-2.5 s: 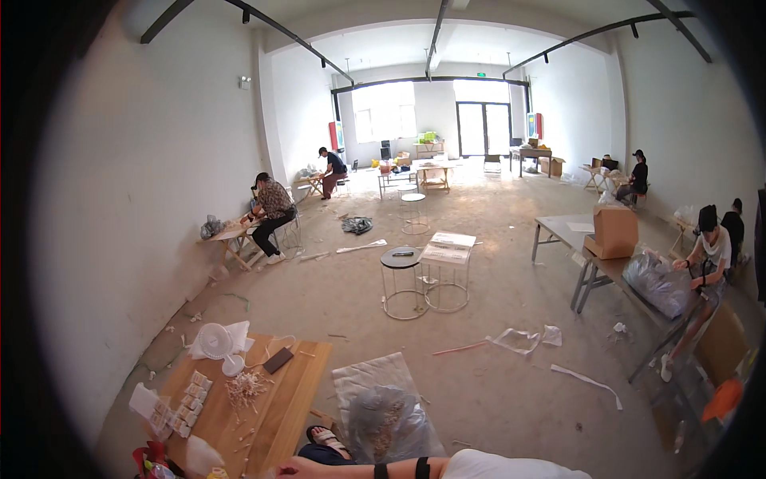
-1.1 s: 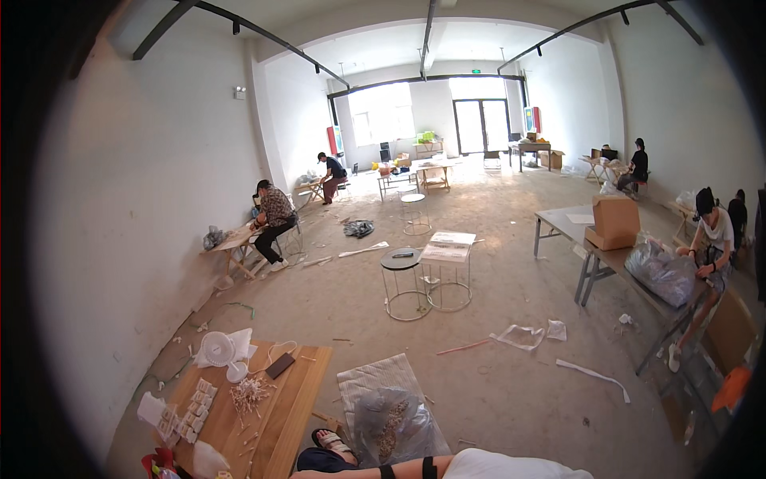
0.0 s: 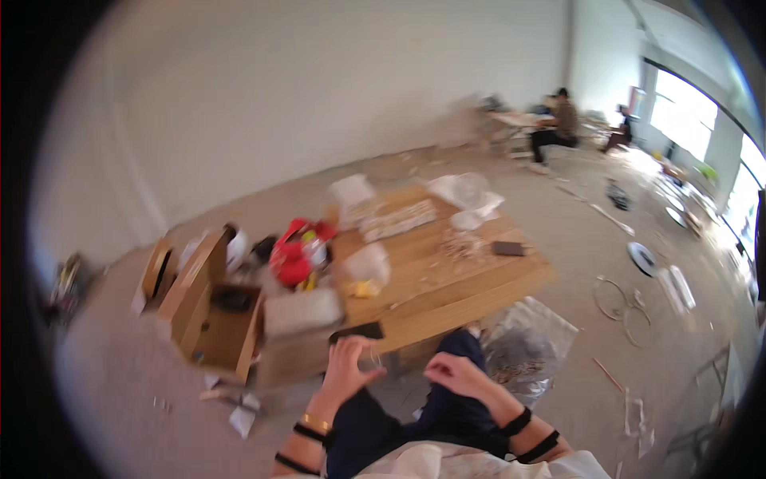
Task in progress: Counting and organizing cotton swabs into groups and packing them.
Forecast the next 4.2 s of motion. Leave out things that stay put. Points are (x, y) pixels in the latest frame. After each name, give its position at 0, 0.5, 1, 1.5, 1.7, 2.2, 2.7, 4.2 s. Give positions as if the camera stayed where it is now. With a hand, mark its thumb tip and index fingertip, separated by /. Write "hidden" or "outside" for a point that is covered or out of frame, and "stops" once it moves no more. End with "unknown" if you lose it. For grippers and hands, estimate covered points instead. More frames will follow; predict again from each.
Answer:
bunch of cotton swabs: hidden (395, 301) (395, 301) (395, 301) (395, 301) (405, 302) (408, 315) (402, 317)
left hand: (380, 379)/(368, 353) (321, 376)/(309, 355) (331, 368)/(323, 344) (362, 348)/(348, 327) (398, 335)/(382, 315) (412, 349)/(396, 323) (414, 335)/(398, 311) (403, 332)/(386, 310)
right hand: (425, 374)/(427, 371) (419, 379)/(420, 379) (413, 385)/(414, 384) (419, 360)/(421, 359) (422, 318)/(423, 315) (403, 306)/(404, 303) (413, 273)/(417, 259) (409, 303)/(404, 299)

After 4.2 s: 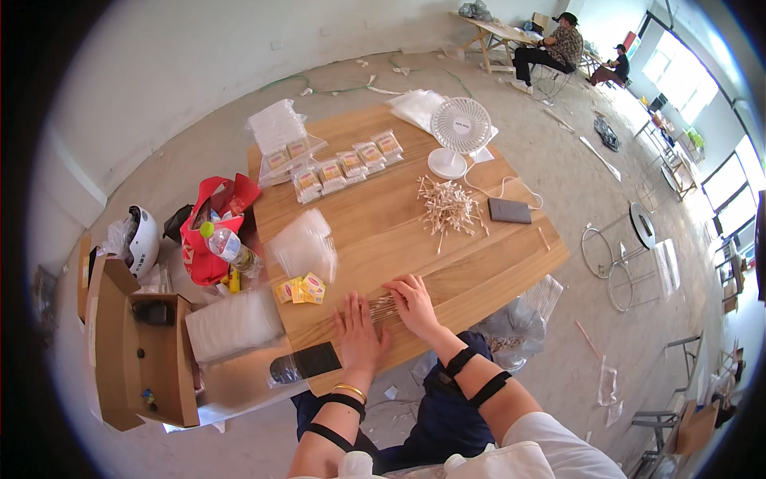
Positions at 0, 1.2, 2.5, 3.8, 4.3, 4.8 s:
bunch of cotton swabs: (383, 308) (383, 305) (377, 311) (366, 319) stops
left hand: (384, 327)/(361, 297) (386, 328)/(367, 297) (398, 329)/(363, 298) (371, 357)/(355, 334) stops
right hand: (394, 292)/(387, 285) (383, 286)/(382, 284) (411, 292)/(414, 269) (369, 339)/(375, 297) unknown

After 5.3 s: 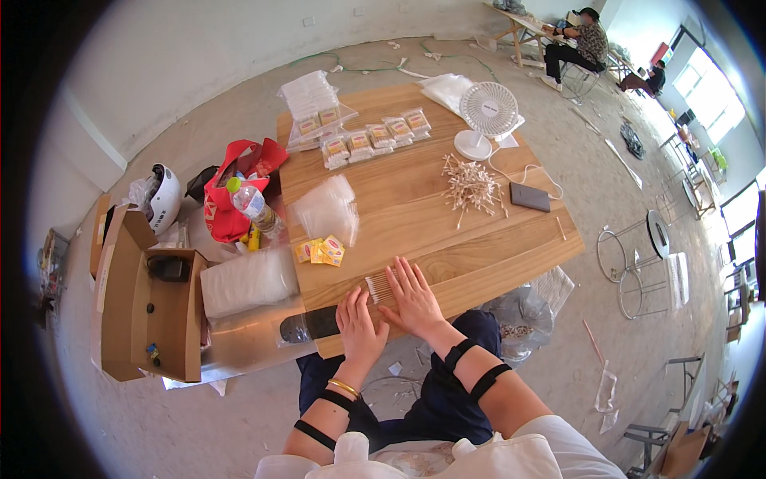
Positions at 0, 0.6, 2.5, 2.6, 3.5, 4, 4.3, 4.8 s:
bunch of cotton swabs: (379, 287) (379, 288) (380, 287) (378, 289) (382, 290) (374, 289) (345, 307) (324, 320)
yellow label card: hidden hidden (328, 243) (329, 242) (358, 269) (375, 285) (346, 302) (326, 316)
left hand: (379, 322)/(367, 293) (382, 318)/(366, 290) (325, 245)/(319, 244) (325, 244)/(320, 244) (394, 320)/(381, 282) (365, 307)/(341, 280) (306, 329)/(292, 318) (312, 324)/(307, 326)
right hand: (380, 307)/(390, 266) (380, 308)/(390, 266) (383, 304)/(390, 268) (383, 304)/(390, 268) (379, 305)/(388, 268) (379, 305)/(385, 269) (351, 323)/(355, 285) (335, 334)/(333, 300)

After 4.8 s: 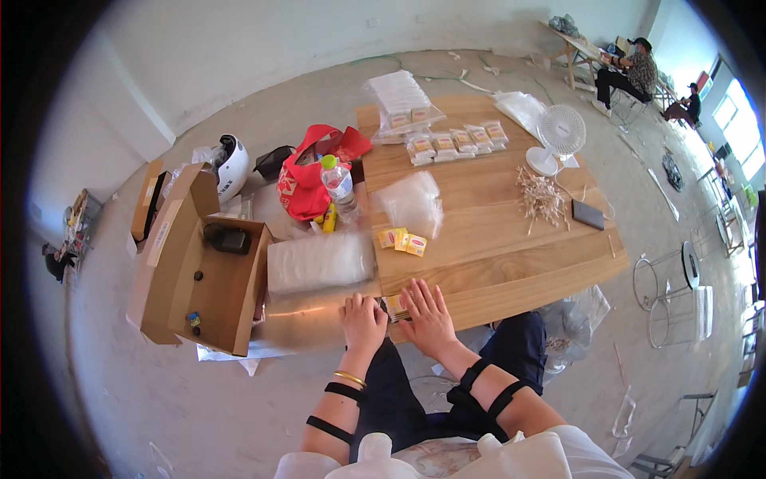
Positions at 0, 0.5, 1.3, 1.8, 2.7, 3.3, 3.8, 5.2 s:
bunch of cotton swabs: (395, 307) (383, 307) (373, 310) stops
yellow label card: (396, 303) (383, 304) (371, 307) stops
bunch of cotton swabs: hidden hidden hidden (528, 205) (462, 261) (462, 263) (467, 259) (470, 276)
left hand: (379, 310)/(373, 312) (370, 298)/(370, 299) (353, 298)/(341, 285) (458, 308)/(457, 278) (453, 305)/(454, 277) (458, 305)/(454, 278) (458, 304)/(456, 277) (459, 303)/(455, 269)
right hand: (401, 322)/(405, 288) (383, 325)/(396, 285) (456, 282)/(463, 262) (503, 225)/(514, 205) (464, 288)/(469, 265) (498, 242)/(509, 242) (477, 260)/(482, 254) (484, 290)/(488, 267)

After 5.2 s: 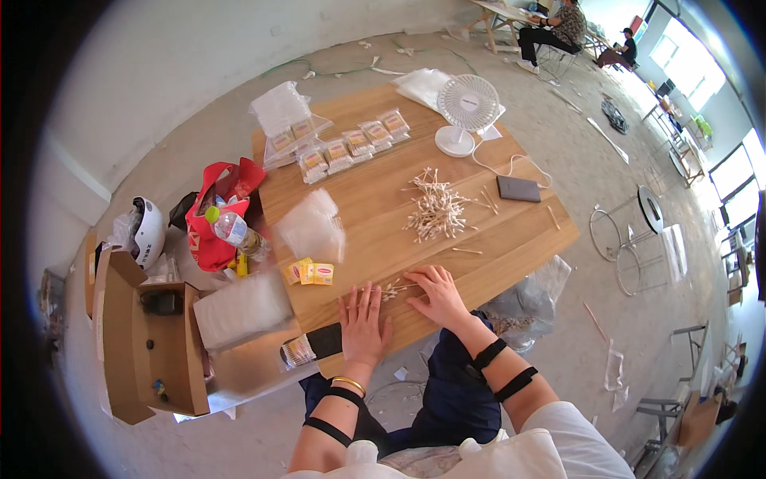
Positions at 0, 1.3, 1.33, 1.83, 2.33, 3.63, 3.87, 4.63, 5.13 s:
bunch of cotton swabs: (390, 291) (370, 304) (371, 304) (371, 310) (371, 306) (374, 307) (380, 307) (361, 309) (366, 302)
left hand: (388, 320)/(373, 287) (365, 321)/(364, 292) (365, 321)/(364, 291) (371, 323)/(374, 298) (375, 322)/(369, 296) (379, 320)/(364, 290) (381, 321)/(367, 291) (381, 318)/(365, 289) (362, 319)/(355, 288)
right hand: (411, 301)/(408, 277) (428, 254)/(425, 241) (429, 249)/(425, 236) (443, 217)/(444, 203) (437, 246)/(451, 235) (387, 293)/(381, 284) (419, 242)/(413, 227) (366, 295)/(358, 287) (405, 283)/(403, 271)

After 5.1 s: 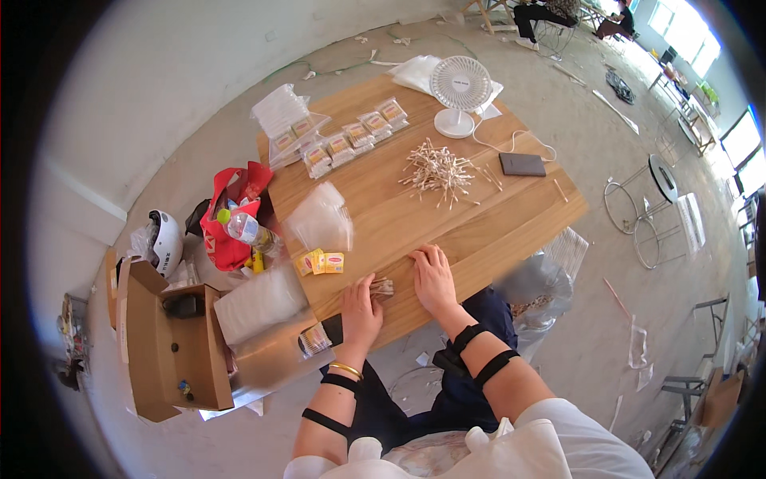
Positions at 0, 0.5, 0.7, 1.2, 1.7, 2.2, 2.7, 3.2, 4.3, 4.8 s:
left hand: (377, 305)/(368, 274) (400, 317)/(371, 285) (397, 298)/(364, 268) (400, 324)/(371, 292) (393, 341)/(383, 306) (376, 317)/(365, 278) (381, 312)/(362, 282) (390, 309)/(366, 281) (403, 311)/(369, 278) (402, 309)/(369, 277)

